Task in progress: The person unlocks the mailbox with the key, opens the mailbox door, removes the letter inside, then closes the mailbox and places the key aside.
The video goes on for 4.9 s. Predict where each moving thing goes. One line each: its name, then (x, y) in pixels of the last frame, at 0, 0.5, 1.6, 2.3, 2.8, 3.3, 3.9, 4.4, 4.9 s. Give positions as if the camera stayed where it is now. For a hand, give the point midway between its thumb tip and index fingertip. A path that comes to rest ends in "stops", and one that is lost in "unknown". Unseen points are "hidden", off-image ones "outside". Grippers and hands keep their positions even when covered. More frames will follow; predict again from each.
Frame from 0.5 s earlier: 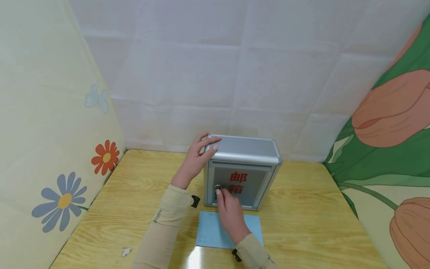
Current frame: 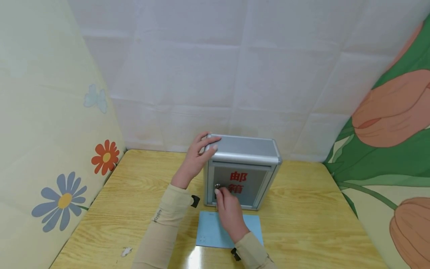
black-headed keys: (218, 189) (217, 190) (218, 191) (218, 191) (217, 191) (215, 193) (215, 193) (215, 195) (217, 198)

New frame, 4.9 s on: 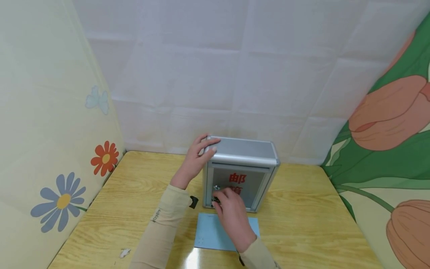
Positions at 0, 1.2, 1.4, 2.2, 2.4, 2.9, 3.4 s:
black-headed keys: (216, 200) (243, 215) (250, 218) (271, 227) (271, 229) stops
right hand: (213, 202) (242, 217) (249, 220) (272, 231) (273, 234) stops

